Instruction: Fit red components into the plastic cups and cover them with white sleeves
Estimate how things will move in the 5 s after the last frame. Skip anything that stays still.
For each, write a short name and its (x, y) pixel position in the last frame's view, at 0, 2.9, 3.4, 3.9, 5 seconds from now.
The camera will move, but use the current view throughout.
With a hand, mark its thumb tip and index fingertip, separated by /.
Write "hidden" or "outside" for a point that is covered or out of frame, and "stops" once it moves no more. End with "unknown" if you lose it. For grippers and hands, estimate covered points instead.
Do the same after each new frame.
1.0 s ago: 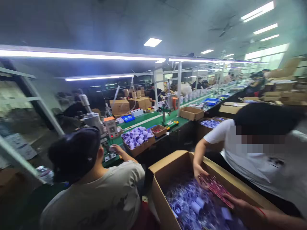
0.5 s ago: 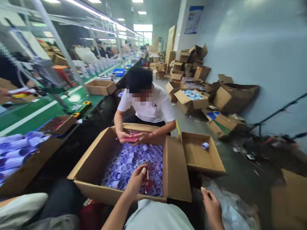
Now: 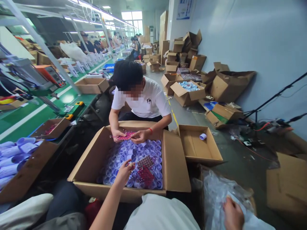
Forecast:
bunch of red wired components: (146, 176) (146, 176) (146, 176) (146, 176) (140, 173)
left hand: (134, 163)/(132, 160) (141, 161)/(144, 162) (131, 164)/(131, 166) (122, 165)/(124, 165) (126, 180)/(130, 178)

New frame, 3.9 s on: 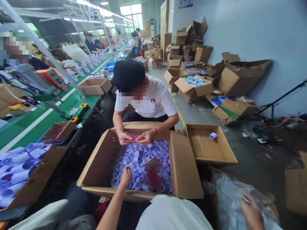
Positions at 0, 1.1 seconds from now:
bunch of red wired components: (153, 179) (147, 177)
left hand: (128, 169)/(131, 168) (134, 185)/(138, 183)

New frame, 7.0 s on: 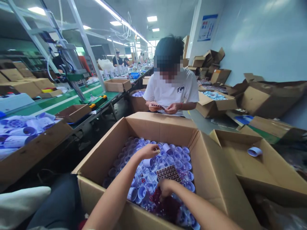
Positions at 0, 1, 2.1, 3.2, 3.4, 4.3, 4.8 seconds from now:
bunch of red wired components: hidden (165, 153) (162, 146) (165, 149) (165, 147) (165, 145) (146, 139)
left hand: (161, 148)/(160, 148) (171, 155)/(168, 151) (167, 147)/(163, 143) (169, 146)/(168, 145) (167, 143)/(169, 142) (175, 152)/(173, 145) (154, 138)/(152, 137)

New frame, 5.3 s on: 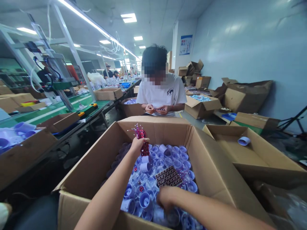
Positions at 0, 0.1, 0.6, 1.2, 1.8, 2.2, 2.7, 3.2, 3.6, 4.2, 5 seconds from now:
bunch of red wired components: (142, 141) (142, 140) (155, 154) (159, 152) (155, 148) (157, 147) (155, 148) (160, 148) (164, 153) (165, 153) (160, 149)
short strip of red components: (169, 173) (169, 169) (168, 149) (168, 146) (164, 144) hidden hidden hidden hidden hidden hidden
left hand: (150, 140)/(146, 138) (149, 140)/(145, 138) (164, 152)/(162, 151) (170, 151)/(164, 149) (166, 148)/(161, 144) (168, 146)/(162, 143) (167, 149)/(159, 147) (169, 149)/(166, 144) (171, 154)/(168, 152) (174, 155)/(170, 151) (170, 152)/(166, 146)
right hand: (165, 210)/(166, 207) (162, 196)/(162, 193) (168, 137)/(169, 141) (167, 138)/(167, 139) (167, 139)/(167, 137) (162, 141)/(160, 141) (166, 140)/(167, 138) (164, 138)/(166, 139) (169, 135)/(171, 135) (170, 135)/(170, 135) (163, 140)/(163, 139)

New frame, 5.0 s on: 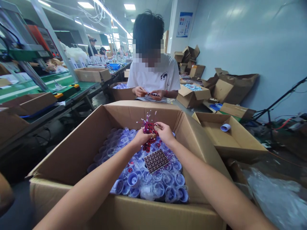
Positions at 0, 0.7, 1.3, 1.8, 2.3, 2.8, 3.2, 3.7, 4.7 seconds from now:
left hand: (158, 136)/(155, 132) (156, 130)/(151, 130) (155, 127)/(151, 129) (157, 130)/(153, 130) (156, 130)/(150, 130) (155, 130)/(149, 129) (158, 135)/(157, 132) (155, 132)/(156, 132) (158, 133)/(154, 134)
right hand: (152, 126)/(152, 125) (151, 126)/(149, 131) (151, 128)/(150, 126) (154, 126)/(151, 126) (154, 128)/(153, 125) (155, 129)/(153, 126) stops

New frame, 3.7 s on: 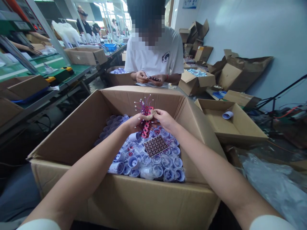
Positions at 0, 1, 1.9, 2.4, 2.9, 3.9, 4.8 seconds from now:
bunch of red wired components: (146, 120) (147, 120) (146, 119) (145, 118) (145, 119) (147, 118) (141, 117)
left hand: (154, 118)/(156, 118) (157, 118)/(153, 119) (156, 119)/(153, 118) (154, 112)/(151, 116) (154, 113)/(151, 116) (156, 121)/(153, 119) (154, 118)/(147, 115)
right hand: (149, 110)/(150, 114) (150, 112)/(152, 114) (156, 114)/(153, 112) (145, 119)/(147, 117) (155, 110)/(159, 108) (158, 108)/(160, 106) (154, 112)/(154, 111)

